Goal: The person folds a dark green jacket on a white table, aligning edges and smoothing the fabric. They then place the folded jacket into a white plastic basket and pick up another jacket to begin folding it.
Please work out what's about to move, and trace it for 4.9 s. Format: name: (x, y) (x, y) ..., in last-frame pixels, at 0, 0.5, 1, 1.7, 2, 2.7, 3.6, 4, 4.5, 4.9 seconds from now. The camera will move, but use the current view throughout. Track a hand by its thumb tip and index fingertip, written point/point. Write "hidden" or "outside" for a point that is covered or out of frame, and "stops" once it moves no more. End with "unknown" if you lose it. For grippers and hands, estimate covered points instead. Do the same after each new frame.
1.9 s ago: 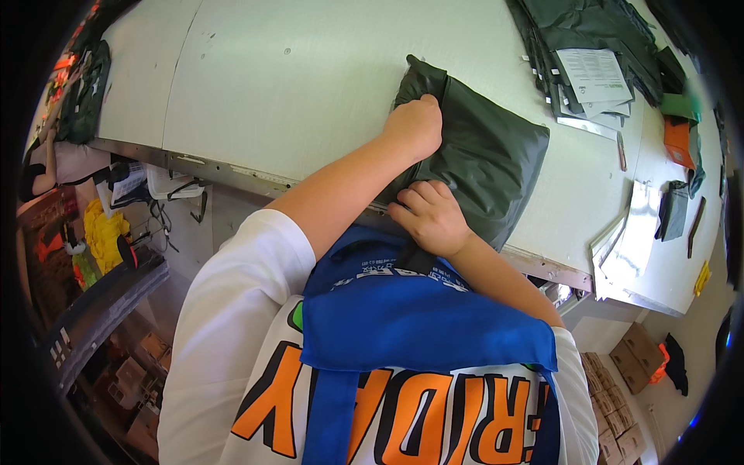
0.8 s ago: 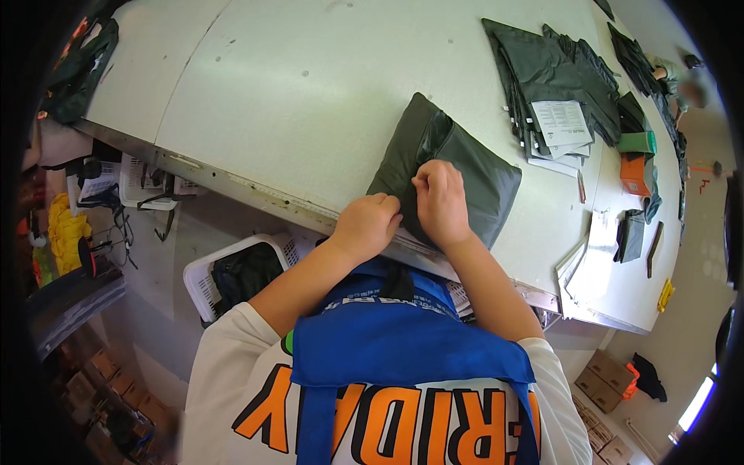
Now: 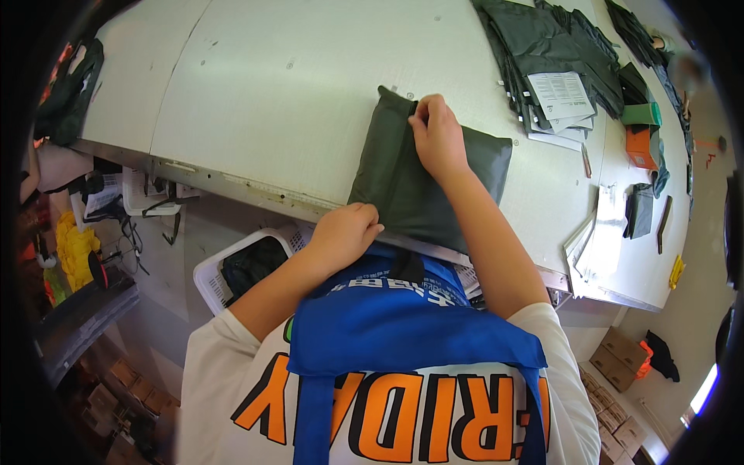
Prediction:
dark green packed jacket pouch: (428, 174) (431, 176) (437, 188) (536, 356) (518, 302) hidden hidden hidden hidden hidden
dark green hooded rain jacket: hidden hidden hidden hidden hidden (286, 316) (238, 343) (195, 374) hidden (413, 10)
left hand: (380, 223)/(371, 219) (430, 195)/(422, 143) (387, 166)/(375, 137) (460, 368)/(491, 352) (412, 313)/(422, 288) (322, 308)/(309, 304) (266, 402)/(272, 401) (255, 382)/(263, 351) unknown
right hand: (414, 119)/(426, 106) (433, 175)/(455, 140) (409, 173)/(452, 147) (529, 389)/(533, 385) (493, 317)/(494, 321) (407, 281)/(408, 273) (207, 309)/(214, 284) (139, 387)/(125, 385) unknown

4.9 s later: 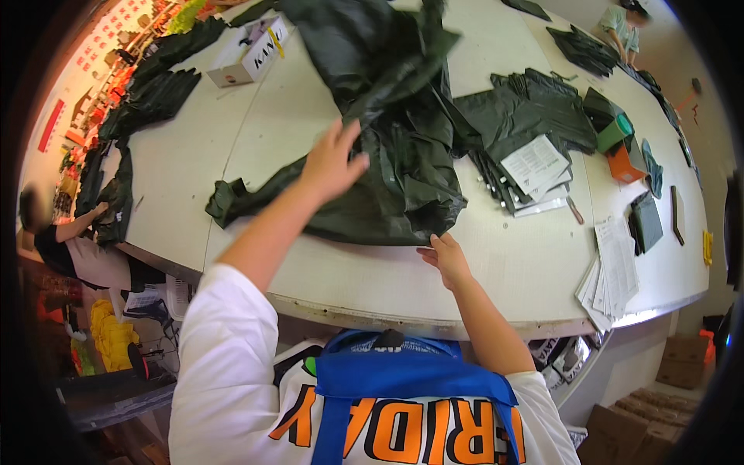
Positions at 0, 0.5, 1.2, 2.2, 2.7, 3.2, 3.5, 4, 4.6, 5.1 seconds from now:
dark green hooded rain jacket: (389, 145) (380, 155) (374, 140) (341, 198) (359, 214) (375, 201) (388, 211) (411, 228) (390, 206) (388, 216)
left hand: (359, 163)/(350, 126) (349, 258)/(350, 235) (292, 130)/(293, 118) (414, 274)/(416, 247) (430, 267)/(416, 234) (418, 291)/(417, 270) (402, 339)/(381, 319) (426, 346)/(416, 347) (376, 259)/(355, 234) (366, 307)/(361, 310)
right hand: (430, 241)/(428, 234) (407, 147)/(421, 134) (537, 179)/(530, 158) (377, 357)/(371, 354) (428, 261)/(414, 257) (460, 267)/(468, 240) (523, 266)/(509, 261) (530, 230)/(532, 217) (469, 266)/(470, 261) (495, 289)/(486, 283)

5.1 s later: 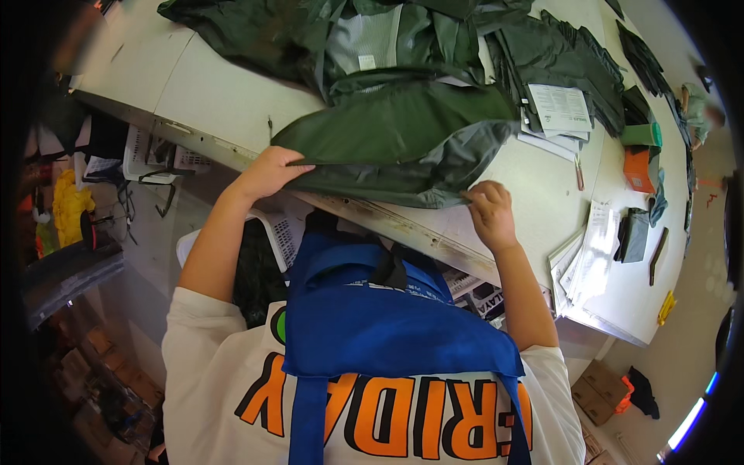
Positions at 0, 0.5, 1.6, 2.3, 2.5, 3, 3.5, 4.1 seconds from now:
dark green hooded rain jacket: (378, 70) (364, 74) (363, 75) (354, 81) (351, 80) (350, 81) (349, 74) (352, 72)
left hand: (313, 167)/(307, 171) (311, 177)/(295, 175) (399, 191)/(404, 161) (380, 212)/(381, 191) (384, 195)/(390, 163) (325, 155)/(326, 140) (380, 185)/(377, 174) (378, 162)/(378, 152)
right hand: (472, 205)/(464, 193) (432, 237)/(427, 229) (404, 226)/(410, 194) (387, 205)/(377, 183) (412, 198)/(397, 181) (407, 173)/(419, 151) (404, 195)/(398, 170) (403, 127)/(409, 117)

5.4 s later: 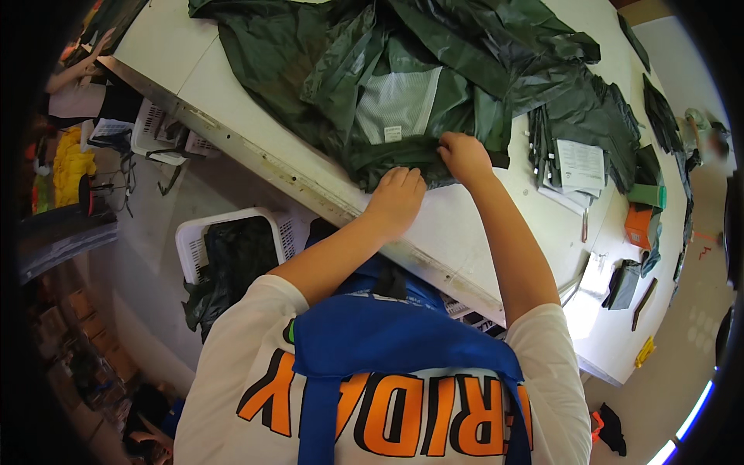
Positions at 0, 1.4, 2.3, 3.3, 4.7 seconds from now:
dark green hooded rain jacket: (398, 87) (406, 77) (408, 96) (402, 107) (396, 108)
left hand: (420, 198)/(421, 185) (403, 150)/(403, 138) (443, 183)/(451, 172) (429, 192)/(435, 182) (430, 198)/(432, 187)
right hand: (438, 150)/(446, 148) (441, 148)/(450, 145) (463, 178)/(476, 154) (443, 191)/(448, 189) (450, 193)/(450, 186)

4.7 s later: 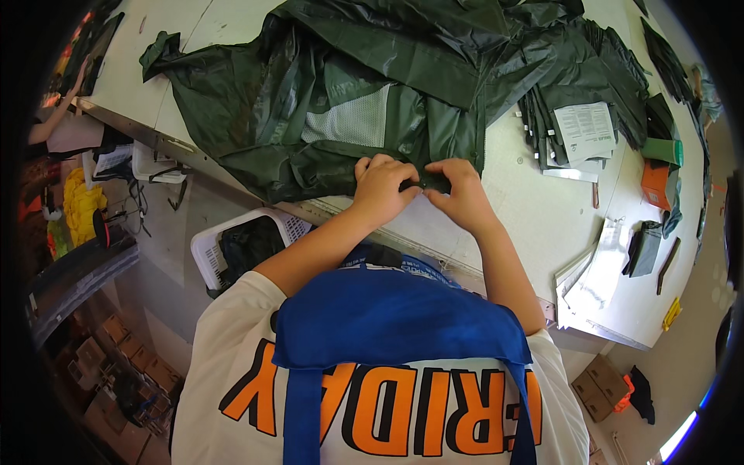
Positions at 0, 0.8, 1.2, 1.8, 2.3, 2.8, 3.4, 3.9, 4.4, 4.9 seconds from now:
dark green hooded rain jacket: (358, 102) (356, 104) (354, 104) (354, 102) (358, 105) (345, 108) (376, 113) (407, 113) (407, 111) (168, 140)
small thread snips: (595, 194) (595, 194) (595, 194) (595, 194) (595, 194) (595, 194) (595, 194) (602, 201) (508, 152) (116, 134)
left hand: (413, 192)/(412, 180) (419, 193)/(414, 183) (421, 203)/(415, 189) (405, 192)/(401, 189) (351, 184)/(346, 183) (354, 196)/(352, 191) (285, 182)/(255, 150) (393, 217)/(391, 202) (178, 158)/(166, 164) (123, 167)/(128, 144)
right hand: (432, 186)/(431, 178) (424, 192)/(430, 187) (424, 197)/(431, 192) (423, 196)/(428, 191) (456, 194)/(461, 192) (385, 192)/(387, 188) (433, 207)/(437, 199) (596, 211)/(601, 211) (492, 152)/(486, 143) (157, 111)/(166, 121)

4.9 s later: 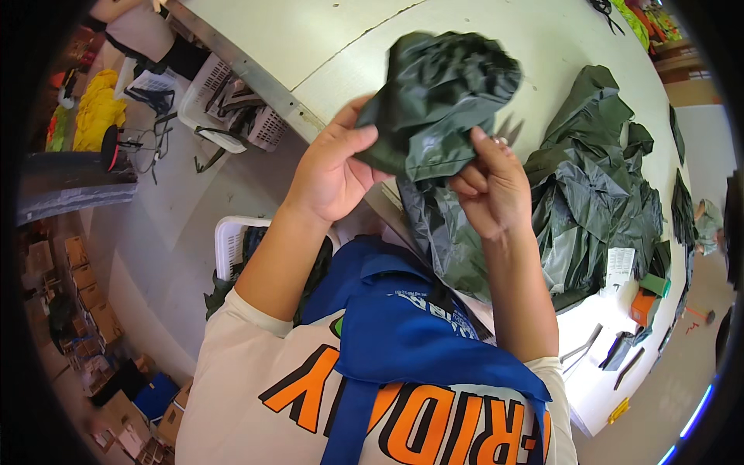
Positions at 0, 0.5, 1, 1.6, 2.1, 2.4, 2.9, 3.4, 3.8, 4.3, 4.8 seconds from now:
dark green hooded rain jacket: (541, 203) (580, 191) (616, 211) (616, 215) (617, 219) (618, 221) (619, 219) (605, 231) (609, 230) (615, 233) (549, 210)
small thread snips: (503, 138) (597, 216) (620, 238) (608, 260) (585, 237) (589, 240) (608, 235) (593, 227) (617, 232) (597, 248) hidden
left hand: (366, 131)/(386, 109) (486, 158)/(505, 159) (542, 170)/(552, 172) (559, 199)/(557, 179) (562, 202)/(558, 182) (560, 204)/(560, 187) (551, 210)/(556, 184) (533, 233)/(539, 217) (515, 224)/(545, 214) (506, 215)/(533, 208) (467, 109)/(485, 85)
right hand: (479, 129)/(489, 152) (545, 194)/(569, 180) (584, 216)/(584, 209) (566, 230)/(581, 221) (554, 242)/(575, 228) (557, 239)/(581, 232) (606, 233)/(594, 221) (539, 224)/(542, 216) (565, 209)/(575, 208) (549, 232)/(562, 224) (500, 267)/(521, 252)

